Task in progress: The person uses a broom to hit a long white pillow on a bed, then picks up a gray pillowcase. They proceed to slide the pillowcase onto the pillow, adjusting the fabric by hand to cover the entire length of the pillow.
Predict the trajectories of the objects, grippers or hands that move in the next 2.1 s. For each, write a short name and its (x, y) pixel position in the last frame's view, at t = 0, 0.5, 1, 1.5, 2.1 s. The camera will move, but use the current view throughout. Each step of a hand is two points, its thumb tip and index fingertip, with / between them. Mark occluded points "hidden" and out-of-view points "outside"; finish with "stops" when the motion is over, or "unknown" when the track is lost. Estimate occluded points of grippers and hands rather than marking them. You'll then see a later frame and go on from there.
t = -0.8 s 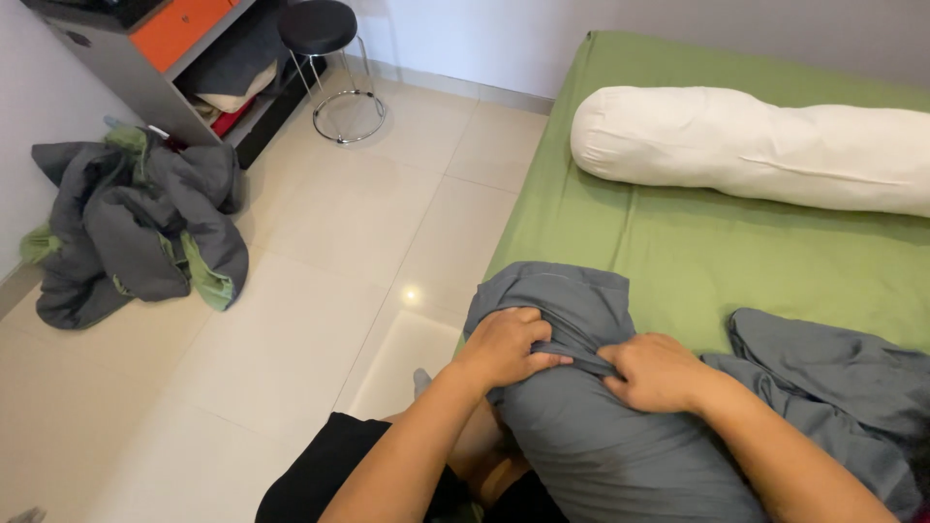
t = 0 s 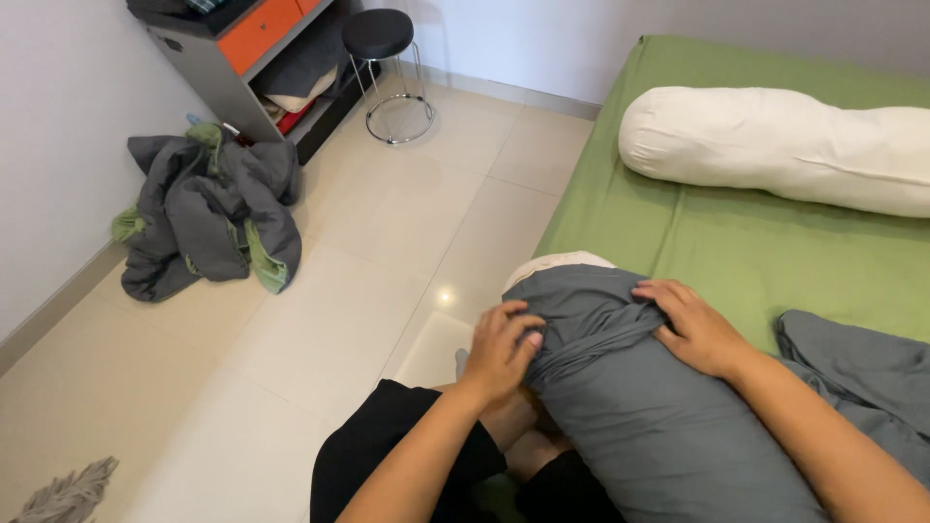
long white bolster pillow: (564, 263) outside outside (872, 507) (866, 332)
gray pillowcase: (651, 407) (701, 452) (679, 475) (592, 356) (639, 346)
left hand: (541, 342)/(539, 326) (533, 310)/(532, 305) (579, 302)/(572, 293) (466, 305)/(460, 311) (489, 313)/(488, 286)
right hand: (658, 332)/(636, 298) (818, 447)/(809, 416) outside (890, 436)/outside (670, 338)/(682, 325)

